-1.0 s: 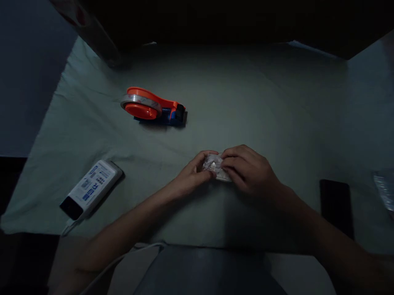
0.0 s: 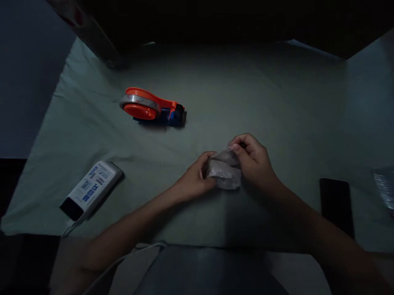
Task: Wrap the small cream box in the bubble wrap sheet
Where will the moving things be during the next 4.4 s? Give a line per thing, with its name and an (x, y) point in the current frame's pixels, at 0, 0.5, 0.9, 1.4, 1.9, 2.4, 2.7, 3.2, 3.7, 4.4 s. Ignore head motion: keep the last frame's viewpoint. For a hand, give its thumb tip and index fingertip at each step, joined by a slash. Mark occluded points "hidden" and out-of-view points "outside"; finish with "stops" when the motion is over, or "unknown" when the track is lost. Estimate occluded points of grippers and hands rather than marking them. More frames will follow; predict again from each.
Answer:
small cream box with red logo: (223, 174) (219, 168) (218, 166) (218, 166) (218, 166) (218, 166) (218, 166) (217, 166) (270, 157) (222, 166)
clear bubble wrap sheet: (225, 169) (224, 158) (217, 148) (218, 164) (218, 158) (214, 155) (212, 159) stops
left hand: (218, 179)/(221, 157) (219, 181)/(213, 145) (213, 177)/(222, 157) (191, 162)/(192, 158) (199, 148)/(205, 135) (210, 180)/(209, 157) (210, 207)/(203, 160) (226, 214)/(234, 201) (226, 223)/(236, 202) (227, 223)/(237, 200)
right hand: (232, 146)/(232, 148) (233, 133)/(234, 127) (231, 161)/(231, 149) (247, 160)/(247, 147) (236, 138)/(235, 140) (238, 152)/(235, 146) (235, 181)/(238, 150) (222, 175)/(215, 155) (267, 165)/(272, 146) (223, 174)/(216, 158)

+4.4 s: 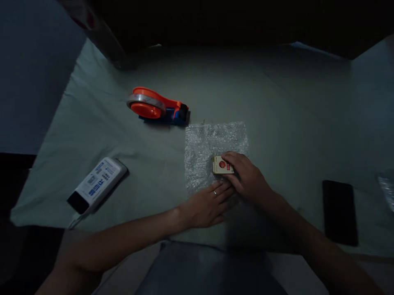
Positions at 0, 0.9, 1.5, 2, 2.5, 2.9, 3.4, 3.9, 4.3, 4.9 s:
clear bubble wrap sheet: (214, 156) (216, 159) (217, 148) (215, 145) (213, 150) (214, 149) (215, 149) (215, 150) (223, 148) (231, 148)
left hand: (228, 222)/(238, 200) (208, 196)/(210, 197) (209, 160)/(205, 164) (210, 158)/(205, 163) (189, 150)/(191, 150) (195, 147)/(194, 150) (198, 163)/(192, 160) (198, 169)/(194, 165) (213, 165)/(208, 171) (221, 176)/(223, 172)
right hand: (225, 173)/(218, 157) (238, 205)/(234, 183) (235, 161)/(236, 164) (224, 177)/(218, 170) (224, 175)/(214, 166) (224, 175)/(214, 166) (223, 173)/(212, 165) (223, 173)/(211, 166) (224, 174)/(213, 165) (234, 178)/(223, 173)

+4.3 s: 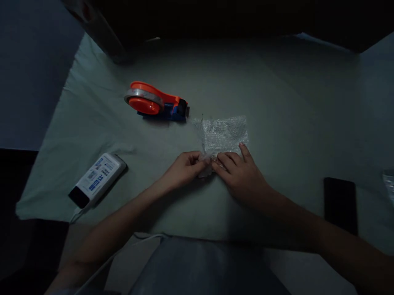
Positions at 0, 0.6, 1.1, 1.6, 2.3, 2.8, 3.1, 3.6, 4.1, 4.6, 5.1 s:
clear bubble wrap sheet: (222, 143) (227, 144) (226, 143) (226, 143) (229, 147) (226, 145) (223, 143) (214, 141) (213, 141) (215, 142) (215, 145)
left hand: (212, 161)/(207, 167) (220, 172)/(222, 168) (222, 178)/(217, 169) (220, 175)/(218, 169) (223, 176)/(225, 172) (224, 173)/(226, 171) (225, 173)/(226, 172) (225, 179)/(228, 175) (219, 175)/(225, 170) (214, 171)/(220, 168) (215, 172)/(222, 169)
right hand: (223, 171)/(212, 162) (233, 175)/(223, 169) (226, 165)/(223, 167) (228, 158)/(224, 153) (254, 151)/(252, 145) (245, 161)/(247, 154) (236, 163)/(240, 163) (230, 168)/(223, 160) (231, 166)/(218, 159) (226, 165)/(223, 161) (221, 168)/(218, 143)

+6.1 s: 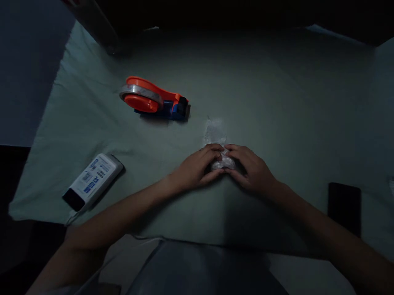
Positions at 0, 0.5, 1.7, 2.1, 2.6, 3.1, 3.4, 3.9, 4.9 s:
small cream box with red logo: (223, 162) (221, 152) (217, 149) (218, 147) (218, 138) (215, 140) (218, 165) (222, 165) (220, 169)
clear bubble wrap sheet: (217, 146) (217, 141) (215, 146) (216, 147) (218, 139) (218, 145) (218, 163) (221, 164) (219, 168)
left hand: (223, 172)/(223, 162) (219, 144)/(216, 143) (213, 127)/(210, 129) (214, 133)/(214, 135) (224, 146)/(221, 128) (219, 151)/(218, 125) (213, 176)/(220, 148) (213, 178)/(226, 170) (210, 185)/(223, 180)
right hand: (226, 171)/(224, 155) (219, 161)/(216, 141) (223, 156)/(215, 144) (223, 154)/(217, 142) (224, 144)/(217, 133) (228, 148)/(222, 130) (223, 178)/(219, 148) (230, 155)/(222, 154) (222, 159)/(219, 164)

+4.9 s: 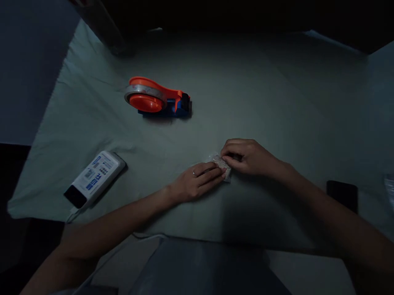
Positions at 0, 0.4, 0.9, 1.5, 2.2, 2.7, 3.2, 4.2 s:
clear bubble wrap sheet: (220, 166) (223, 164) (224, 162) (219, 155) (223, 162) (220, 157) (218, 155) (217, 167)
left hand: (212, 182)/(225, 177) (213, 189)/(222, 189) (219, 175)/(220, 165) (214, 183)/(215, 176) (204, 170)/(206, 160) (195, 151)/(205, 136) (201, 157)/(201, 156) (206, 148)/(215, 144)
right hand: (224, 157)/(221, 161) (227, 139)/(229, 142) (232, 142)/(234, 131) (235, 140)/(236, 129) (243, 159)/(244, 147) (245, 139)/(244, 141) (241, 156)/(234, 150) (220, 181)/(220, 159)

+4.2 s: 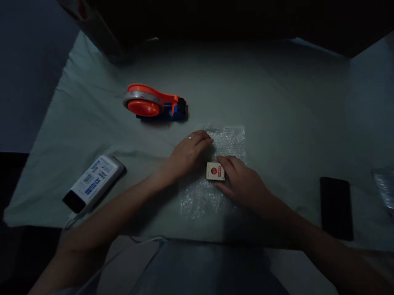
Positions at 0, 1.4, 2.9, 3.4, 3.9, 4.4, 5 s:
small cream box with red logo: (215, 171) (266, 160) (218, 163) stops
clear bubble wrap sheet: (214, 168) (214, 168) (214, 168) (216, 150) (215, 148) (215, 147) (214, 144)
left hand: (203, 150)/(212, 145) (225, 223)/(239, 205) (207, 204)/(215, 194) (198, 171)/(200, 174) (198, 154)/(195, 160) (190, 149)/(190, 146) (210, 170)/(215, 163)
right hand: (218, 181)/(217, 159) (259, 167)/(270, 148) (228, 201)/(227, 181) (243, 174)/(240, 178) (238, 156)/(235, 146) (220, 171)/(212, 165) (220, 171)/(214, 164)

